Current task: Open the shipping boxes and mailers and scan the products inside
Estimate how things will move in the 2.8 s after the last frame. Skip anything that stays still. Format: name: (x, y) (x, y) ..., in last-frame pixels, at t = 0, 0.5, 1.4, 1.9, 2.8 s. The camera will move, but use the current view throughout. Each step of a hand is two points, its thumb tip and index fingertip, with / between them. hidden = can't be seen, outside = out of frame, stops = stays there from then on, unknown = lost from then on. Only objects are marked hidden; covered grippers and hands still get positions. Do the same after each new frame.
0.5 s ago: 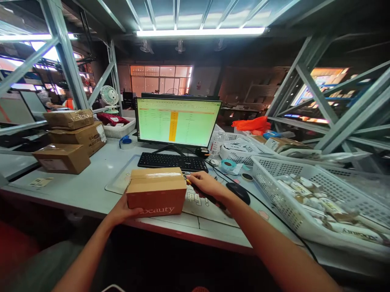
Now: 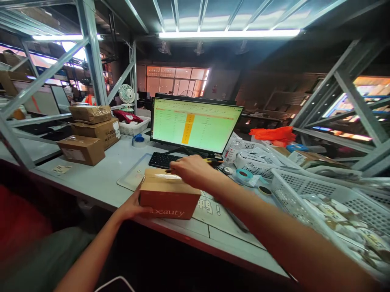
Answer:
brown cardboard box printed beauty: (169, 195) (168, 194) (166, 191) (165, 189) (161, 187)
black and yellow utility knife: (194, 165) (176, 163) (208, 200) (211, 207) (211, 207)
right hand: (178, 170)/(177, 172) (159, 175)/(161, 179) (202, 185)/(197, 185) (178, 163)/(179, 169) (175, 161)/(179, 171)

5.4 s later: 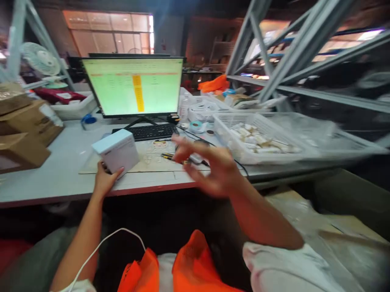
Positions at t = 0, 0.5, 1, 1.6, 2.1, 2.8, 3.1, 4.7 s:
white and light blue product box: (116, 152) (117, 151) (126, 155) (127, 157) (126, 156) (59, 186) hidden hidden
gray barcode scanner: hidden (183, 145) (171, 158) (184, 143) stops
yellow padded mailer: hidden hidden hidden hidden hidden hidden outside (71, 263)
left hand: (122, 167)/(109, 162) (116, 165)/(100, 156) (120, 156)/(110, 141) (123, 172)/(112, 165) (122, 172)/(108, 162) (7, 219)/(22, 207) unknown
right hand: (182, 152)/(172, 137) (180, 151)/(186, 148) (174, 167)/(173, 159) (181, 138)/(186, 135) (159, 139)/(158, 137) (131, 158)/(131, 156) (131, 160)/(131, 159) (132, 161)/(133, 161)

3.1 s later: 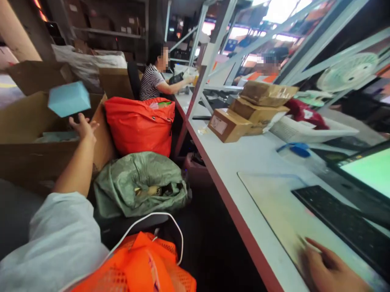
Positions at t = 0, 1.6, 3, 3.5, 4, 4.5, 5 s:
yellow padded mailer: (148, 191) (173, 191) hidden hidden hidden outside (310, 281)
left hand: (80, 115)/(76, 114) (172, 194)/(170, 193) unknown
right hand: (305, 242)/(300, 238) (305, 245)/(299, 242) (310, 250)/(297, 241) outside outside unknown

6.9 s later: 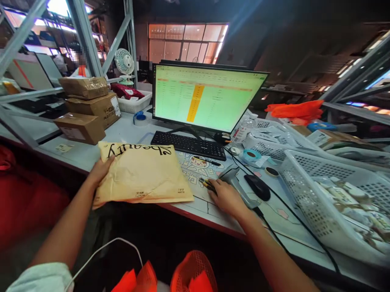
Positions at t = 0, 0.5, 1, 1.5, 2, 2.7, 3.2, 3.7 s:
black and yellow utility knife: (210, 187) (177, 171) (165, 171) (163, 169) (210, 177) (216, 184) stops
yellow padded mailer: (143, 174) (144, 174) (147, 179) (152, 181) (136, 178) (129, 178) (139, 174) (142, 180)
left hand: (113, 155)/(107, 152) (139, 162)/(138, 164) (147, 162)/(142, 166) (151, 161)/(147, 163) (134, 165)/(131, 164) (134, 157)/(134, 159) (146, 153)/(141, 153) (137, 132)/(133, 141)
right hand: (211, 189)/(209, 180) (175, 173)/(172, 166) (164, 175)/(164, 169) (168, 170)/(160, 159) (209, 177)/(208, 168) (143, 172)/(138, 165) (148, 178)/(147, 178) (154, 203)/(155, 205)

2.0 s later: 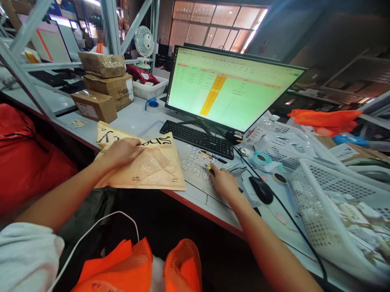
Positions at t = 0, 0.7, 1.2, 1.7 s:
black and yellow utility knife: (214, 173) (220, 180) stops
left hand: (143, 148)/(140, 147) (144, 141)/(143, 143) (156, 139)/(151, 139) (150, 117)/(144, 125)
right hand: (214, 173)/(215, 164) (150, 156)/(146, 149) (155, 162)/(154, 162) (158, 184)/(159, 186)

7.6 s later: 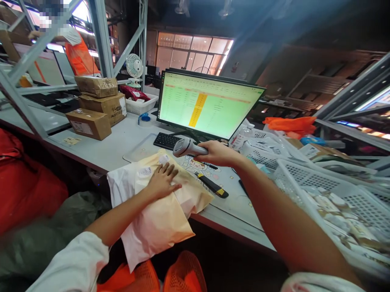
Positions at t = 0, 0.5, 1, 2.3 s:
gray barcode scanner: (189, 148) (202, 154) (231, 180) (230, 180)
white and pale yellow product pouch: (150, 213) (149, 209) (146, 205) (148, 210)
left hand: (182, 184)/(179, 169) (170, 166)/(169, 158) (151, 159)/(146, 165) (152, 159)/(148, 164)
right hand: (196, 158)/(197, 157) (205, 164)/(209, 165) (232, 183)/(237, 185) (186, 157)/(185, 154)

